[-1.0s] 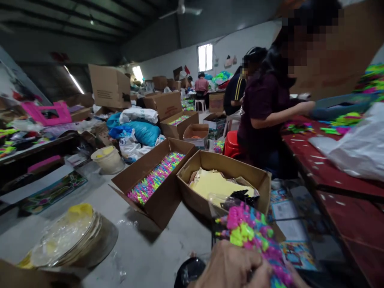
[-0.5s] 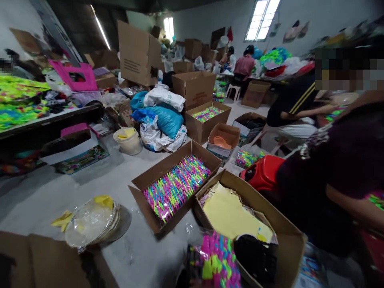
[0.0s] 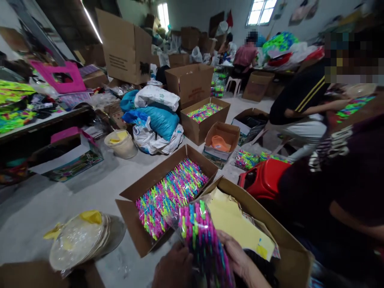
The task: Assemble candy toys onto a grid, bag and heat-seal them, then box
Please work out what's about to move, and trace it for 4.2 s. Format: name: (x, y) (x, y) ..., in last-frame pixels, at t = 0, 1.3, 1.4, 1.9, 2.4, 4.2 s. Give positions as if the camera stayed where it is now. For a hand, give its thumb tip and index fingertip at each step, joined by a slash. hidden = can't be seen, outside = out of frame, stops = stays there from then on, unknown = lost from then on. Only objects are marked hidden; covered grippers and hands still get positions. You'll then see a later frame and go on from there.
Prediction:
clear bag of colorful candy toys: (203, 244) (202, 167) (202, 168) (201, 170) (201, 169) (202, 172)
left hand: (189, 250)/(194, 259) (201, 173)/(201, 176) (202, 172)/(202, 175) (203, 175)/(205, 179) (192, 167)/(190, 169) (194, 171)/(193, 173)
right hand: (212, 231)/(210, 238) (203, 165)/(208, 167) (203, 165)/(208, 167) (203, 168)/(205, 166) (202, 166)/(206, 163) (193, 166)/(198, 169)

